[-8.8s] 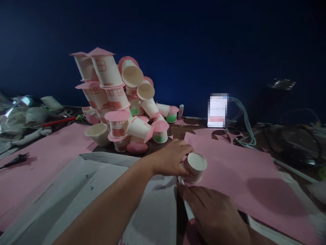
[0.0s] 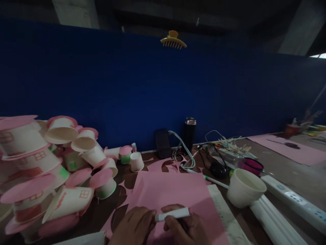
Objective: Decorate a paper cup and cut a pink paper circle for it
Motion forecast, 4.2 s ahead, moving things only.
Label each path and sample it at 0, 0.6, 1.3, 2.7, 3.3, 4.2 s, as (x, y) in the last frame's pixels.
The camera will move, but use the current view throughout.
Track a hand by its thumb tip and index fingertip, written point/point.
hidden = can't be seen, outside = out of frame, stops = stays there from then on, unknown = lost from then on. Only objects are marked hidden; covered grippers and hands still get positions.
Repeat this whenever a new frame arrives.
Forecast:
white and pink marker: (172, 215) (196, 170) hidden (194, 164) stops
pink paper sheet: (172, 199) (172, 199) (172, 199) (172, 199) (172, 199) (167, 212)
right hand: (166, 213)/(162, 212) (194, 175)/(192, 162) (169, 157)/(168, 153) (187, 146)/(189, 144) (189, 164)/(192, 163) unknown

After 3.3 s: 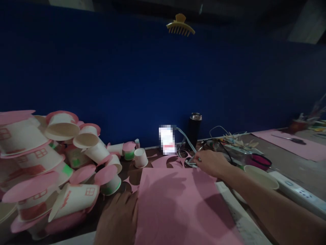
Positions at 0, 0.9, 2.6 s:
pink paper sheet: (178, 206) (177, 211) (137, 198)
left hand: (132, 203)/(138, 196) (128, 200)/(133, 192) (111, 182)/(113, 177)

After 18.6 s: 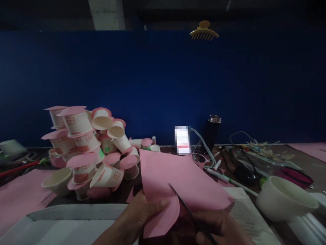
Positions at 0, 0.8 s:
left hand: (170, 201)/(172, 188) (165, 191)/(166, 186)

